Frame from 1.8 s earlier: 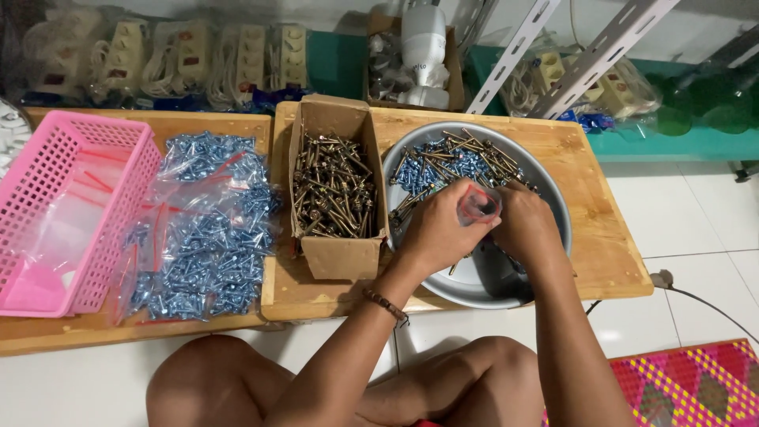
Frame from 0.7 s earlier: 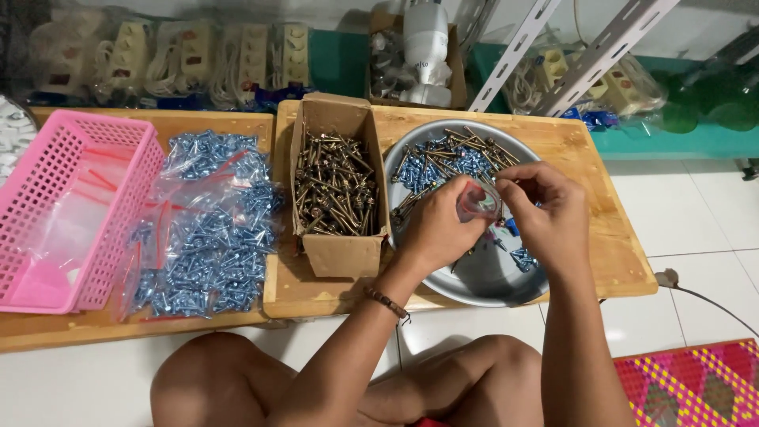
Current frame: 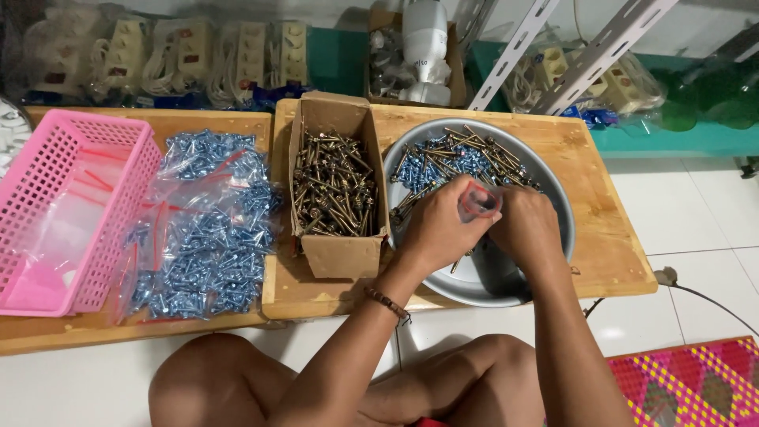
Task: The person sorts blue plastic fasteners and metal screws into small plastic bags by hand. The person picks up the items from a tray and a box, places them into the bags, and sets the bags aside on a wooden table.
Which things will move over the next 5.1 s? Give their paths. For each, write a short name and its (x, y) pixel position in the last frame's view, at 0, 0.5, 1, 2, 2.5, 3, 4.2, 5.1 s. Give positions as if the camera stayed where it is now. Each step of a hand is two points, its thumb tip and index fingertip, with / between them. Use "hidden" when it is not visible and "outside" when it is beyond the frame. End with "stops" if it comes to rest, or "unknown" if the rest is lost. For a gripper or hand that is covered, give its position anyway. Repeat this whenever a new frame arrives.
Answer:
right hand: (493, 217)/(496, 211) (492, 194)/(497, 178) (505, 214)/(501, 201) (498, 221)/(496, 219) (509, 188)/(513, 171) (497, 213)/(494, 199) (515, 208)/(511, 198) (518, 201)/(517, 187)

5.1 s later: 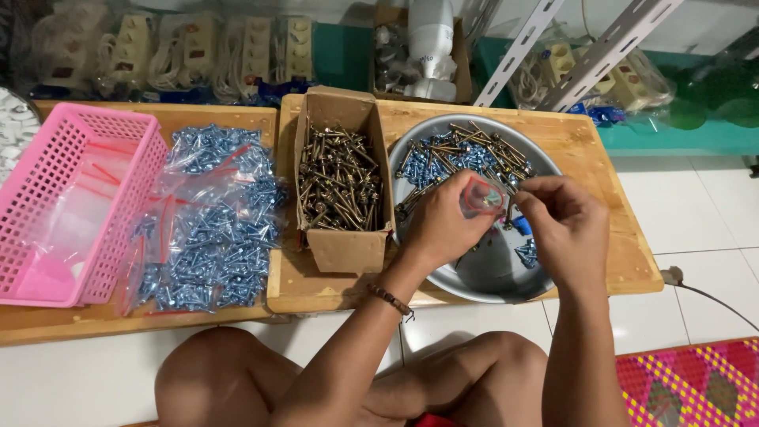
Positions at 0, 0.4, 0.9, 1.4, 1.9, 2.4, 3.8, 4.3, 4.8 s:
right hand: (523, 199)/(523, 185) (494, 199)/(492, 187) (532, 249)/(531, 239) (523, 253)/(514, 246) (512, 250)/(506, 241) (530, 203)/(527, 191) (493, 201)/(496, 190) (497, 257)/(494, 244) (503, 232)/(505, 221)

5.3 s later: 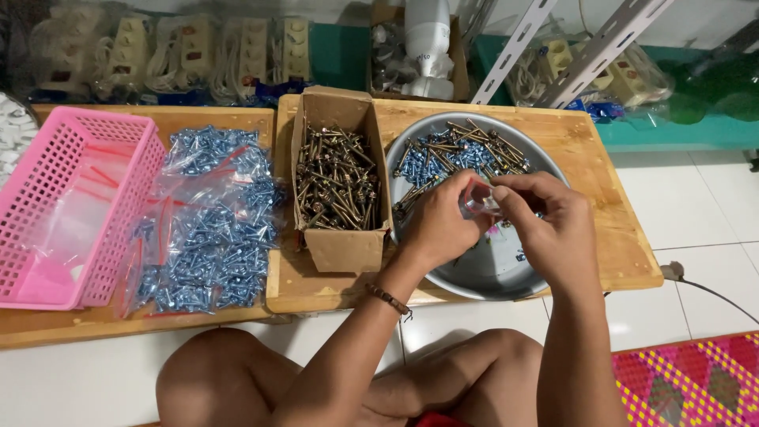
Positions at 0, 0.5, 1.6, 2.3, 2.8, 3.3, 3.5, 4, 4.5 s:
right hand: (499, 196)/(495, 185) (535, 253)/(538, 238) (507, 216)/(508, 206) (514, 204)/(508, 194) (506, 222)/(502, 222) (506, 187)/(508, 172) (505, 191)/(505, 179) (507, 252)/(499, 240) (513, 203)/(517, 189)

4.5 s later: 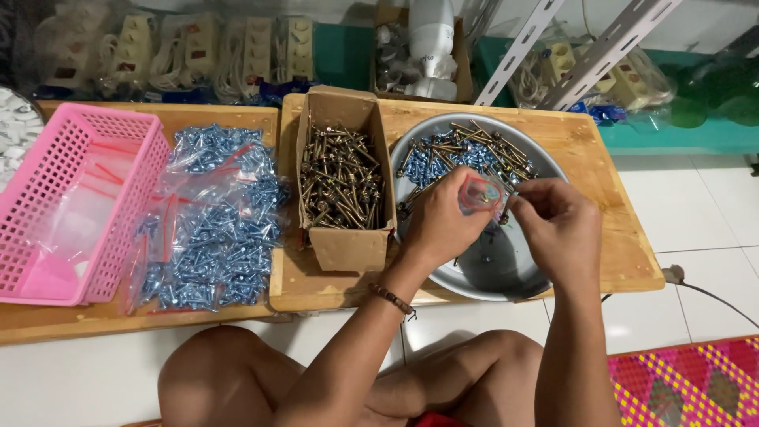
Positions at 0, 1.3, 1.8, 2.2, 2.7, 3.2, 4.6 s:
small clear zip bag with red seal: (482, 196) (479, 196) (479, 197) (479, 196) (479, 197) (477, 196) (469, 162)
left hand: (496, 209)/(482, 191) (495, 209)/(483, 191) (491, 211)/(483, 192) (494, 210)/(482, 191) (493, 213)/(483, 191) (488, 209)/(482, 192) (489, 172)/(471, 158)
right hand: (514, 204)/(518, 189) (510, 220)/(509, 213) (504, 198)/(505, 192) (489, 267)/(487, 250) (514, 215)/(514, 200) (505, 185)/(503, 175) (476, 156)/(479, 154)

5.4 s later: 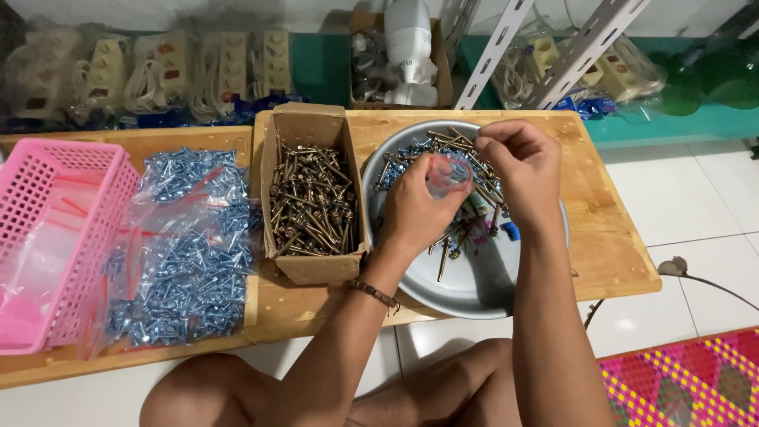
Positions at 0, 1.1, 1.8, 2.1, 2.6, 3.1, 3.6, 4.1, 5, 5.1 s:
right hand: (480, 143)/(484, 133) (483, 138)/(482, 128) (455, 165)/(458, 155) (454, 174)/(456, 170) (455, 180)/(452, 173) (484, 145)/(483, 128) (481, 150)/(476, 140) (453, 176)/(453, 180) (488, 153)/(480, 144) (489, 152)/(480, 141)

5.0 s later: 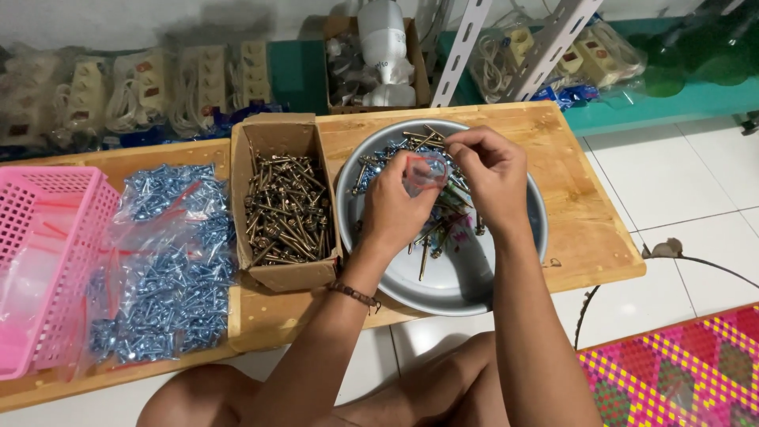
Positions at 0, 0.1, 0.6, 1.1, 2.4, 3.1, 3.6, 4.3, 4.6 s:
right hand: (455, 152)/(446, 144) (456, 151)/(447, 141) (452, 192)/(439, 188) (447, 177)/(443, 167) (432, 189)/(443, 202) (432, 183)/(437, 195) (446, 161)/(440, 158) (424, 171)/(425, 169) (424, 187)/(422, 176)

